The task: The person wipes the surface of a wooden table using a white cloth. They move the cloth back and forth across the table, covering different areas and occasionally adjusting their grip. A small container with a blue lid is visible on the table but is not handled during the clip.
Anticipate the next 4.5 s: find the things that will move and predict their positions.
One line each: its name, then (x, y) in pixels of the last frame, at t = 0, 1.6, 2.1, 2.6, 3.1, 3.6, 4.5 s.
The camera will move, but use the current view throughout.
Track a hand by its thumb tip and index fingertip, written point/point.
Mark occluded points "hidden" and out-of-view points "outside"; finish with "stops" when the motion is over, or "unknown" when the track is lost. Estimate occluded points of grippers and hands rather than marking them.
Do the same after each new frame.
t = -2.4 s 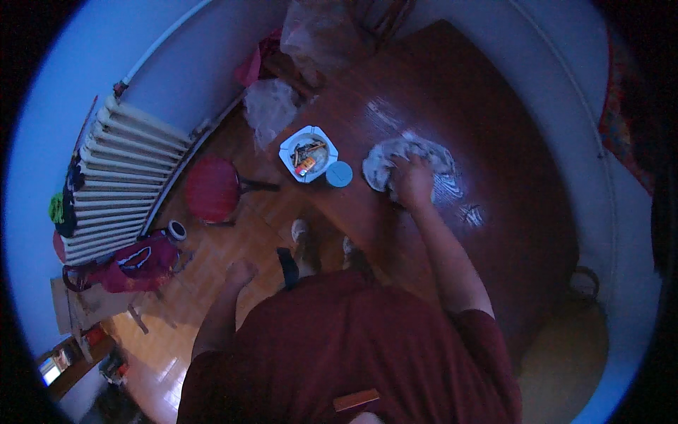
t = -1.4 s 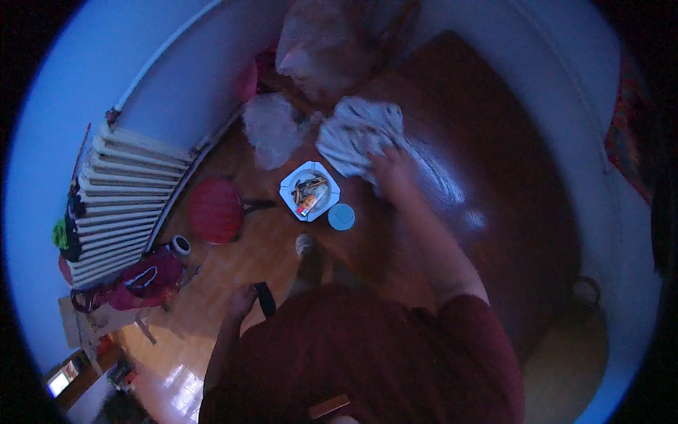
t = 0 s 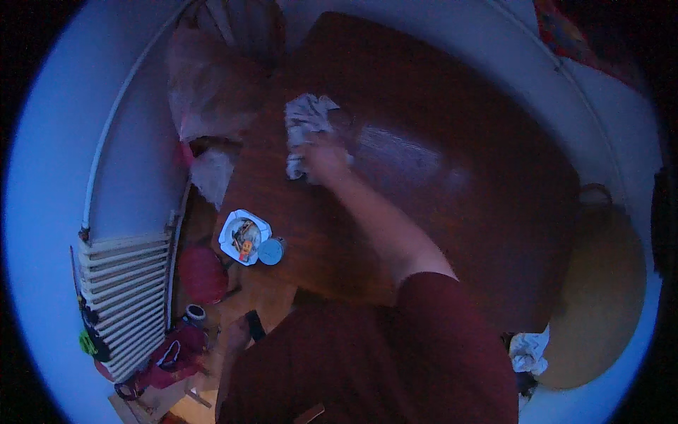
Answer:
white cloth: (310, 129) (442, 163) (403, 155) (485, 227) (475, 210) (499, 227) (522, 214)
left hand: (249, 319)/(253, 317) (246, 316)/(245, 317) (254, 314)/(253, 315) (269, 333)/(268, 333) (321, 317)/(323, 315) (427, 277)/(427, 262) (435, 256)/(436, 235)
right hand: (316, 161)/(310, 150) (451, 175)/(453, 166) (387, 184)/(386, 175) (453, 218)/(455, 215) (483, 226)/(485, 219) (482, 244)/(483, 235) (530, 226)/(529, 221)

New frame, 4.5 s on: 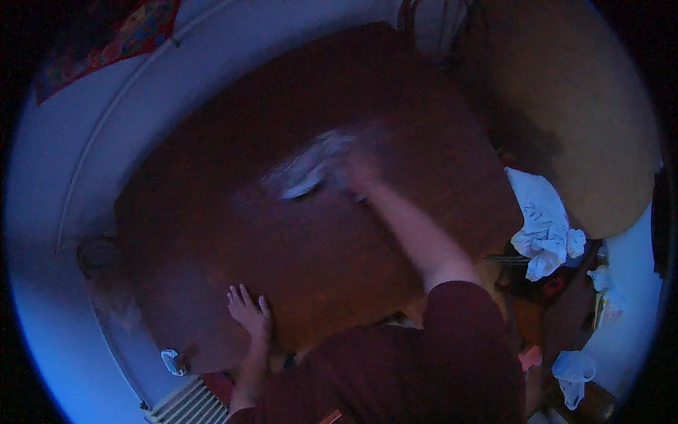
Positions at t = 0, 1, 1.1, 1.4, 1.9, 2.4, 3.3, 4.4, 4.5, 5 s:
white cloth: (320, 165) (445, 106) (425, 105) (255, 180) (400, 131) (446, 148) (437, 192) (375, 241) (378, 245) (439, 210)
left hand: (264, 294)/(244, 282) (268, 301)/(247, 287) (268, 300)/(247, 287) (264, 301)/(245, 288) (266, 296)/(247, 283) (263, 293)/(244, 281) (265, 285)/(250, 275) (344, 246)/(320, 233) (342, 248)/(319, 235) (348, 247)/(324, 234)
right hand: (346, 161)/(347, 154) (405, 115)/(407, 112) (389, 117)/(391, 112) (267, 182)/(266, 181) (366, 148)/(368, 144) (466, 163)/(465, 157) (453, 201)/(450, 194) (383, 286)/(375, 277) (400, 260)/(392, 251) (405, 239)/(405, 232)

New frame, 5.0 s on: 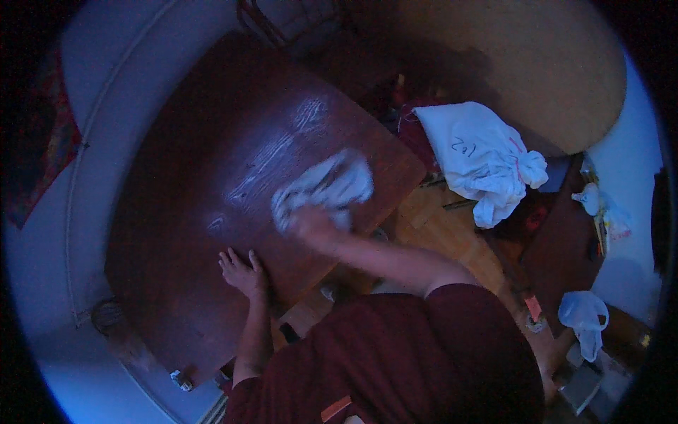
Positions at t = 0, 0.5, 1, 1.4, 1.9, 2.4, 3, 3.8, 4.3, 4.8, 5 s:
white cloth: (324, 189) (355, 114) (290, 166) (273, 191) (325, 109) (289, 139) (283, 153) (304, 63) (216, 142) (212, 157) (204, 132)
left hand: (251, 253)/(228, 249) (253, 254)/(230, 251) (249, 260)/(227, 257) (251, 260)/(228, 255) (258, 250)/(236, 246) (250, 260)/(233, 254) (237, 205)/(218, 203) (255, 200)/(231, 199) (252, 204)/(228, 203) (255, 206)/(230, 204) unknown
right hand: (293, 231)/(296, 223) (345, 125)/(352, 123) (299, 158)/(295, 155) (263, 231)/(261, 225) (335, 130)/(333, 123) (305, 143)/(300, 141) (302, 161)/(292, 159) (294, 78)/(287, 74) (229, 138)/(219, 140) (217, 180)/(215, 179) (229, 121)/(222, 121)

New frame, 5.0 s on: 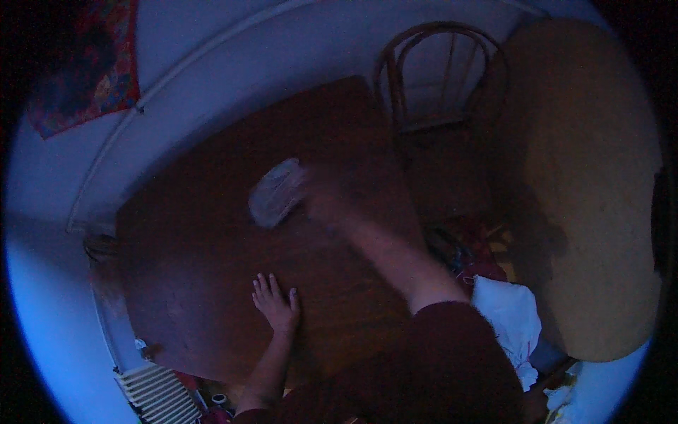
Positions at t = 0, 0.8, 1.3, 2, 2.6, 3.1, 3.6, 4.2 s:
white cloth: (279, 192) (339, 138) (233, 247) (292, 217) (291, 233) (322, 292) (433, 305) (427, 280)
right hand: (310, 197)/(303, 189) (355, 139)/(352, 131) (259, 242)/(257, 238) (312, 208)/(307, 205) (325, 244)/(323, 237) (316, 323)/(314, 316) (438, 338)/(433, 329) (436, 297)/(437, 279)

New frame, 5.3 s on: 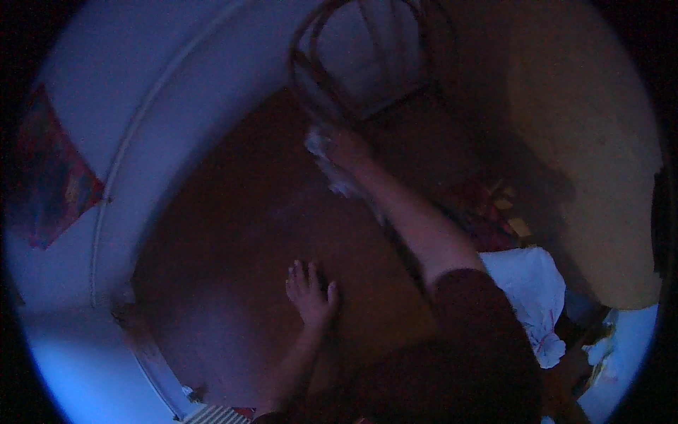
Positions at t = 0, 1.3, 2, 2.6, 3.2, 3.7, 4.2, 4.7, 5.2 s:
white cloth: (329, 159) (454, 347) (437, 339) (434, 345) (391, 350) (368, 371) (362, 376) (421, 343) (433, 345)
left hand: (331, 283)/(311, 262) (323, 265)/(305, 248) (365, 360)/(357, 346) (363, 360)/(351, 348) (329, 373)/(322, 358) (313, 371)/(302, 359) (313, 372)/(302, 360) (314, 372)/(303, 360) (327, 371)/(316, 357)
right hand: (328, 148)/(324, 143) (449, 339)/(448, 329) (443, 343)/(442, 333) (443, 335)/(443, 324) (407, 345)/(412, 336) (381, 364)/(396, 355) (363, 374)/(380, 361) (400, 350)/(417, 340) (414, 346)/(432, 344)

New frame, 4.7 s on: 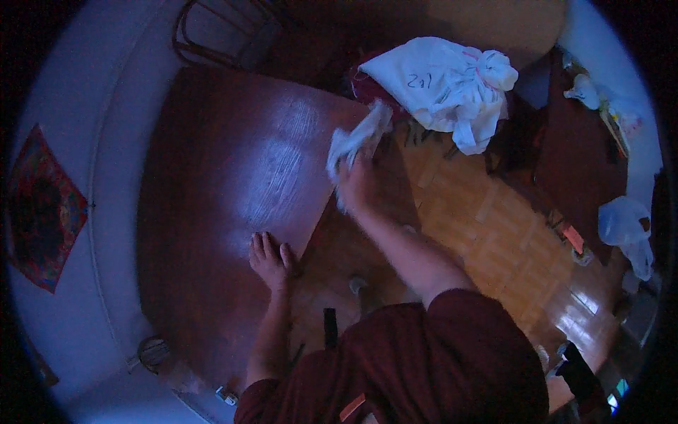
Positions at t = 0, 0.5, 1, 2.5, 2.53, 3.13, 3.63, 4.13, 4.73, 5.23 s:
white cloth: (356, 145) (366, 136) (331, 200) (367, 147) (364, 149) (356, 150) (341, 180) (288, 297) (286, 296) (290, 281)
left hand: (283, 246)/(264, 233) (290, 232)/(271, 220) (279, 236)/(264, 225) (267, 304)/(248, 290) (267, 303)/(248, 290) (266, 306)/(246, 293) (266, 302)/(247, 289) (265, 300)/(247, 287) (253, 304)/(248, 290) (255, 337)/(239, 324)
right hand: (339, 161)/(353, 148) (350, 149)/(365, 137) (322, 174)/(332, 153) (347, 141)/(366, 134) (346, 148)/(364, 141) (342, 152)/(356, 145) (341, 151)/(358, 143) (288, 272)/(297, 259) (272, 309)/(283, 294) (276, 293)/(289, 278)

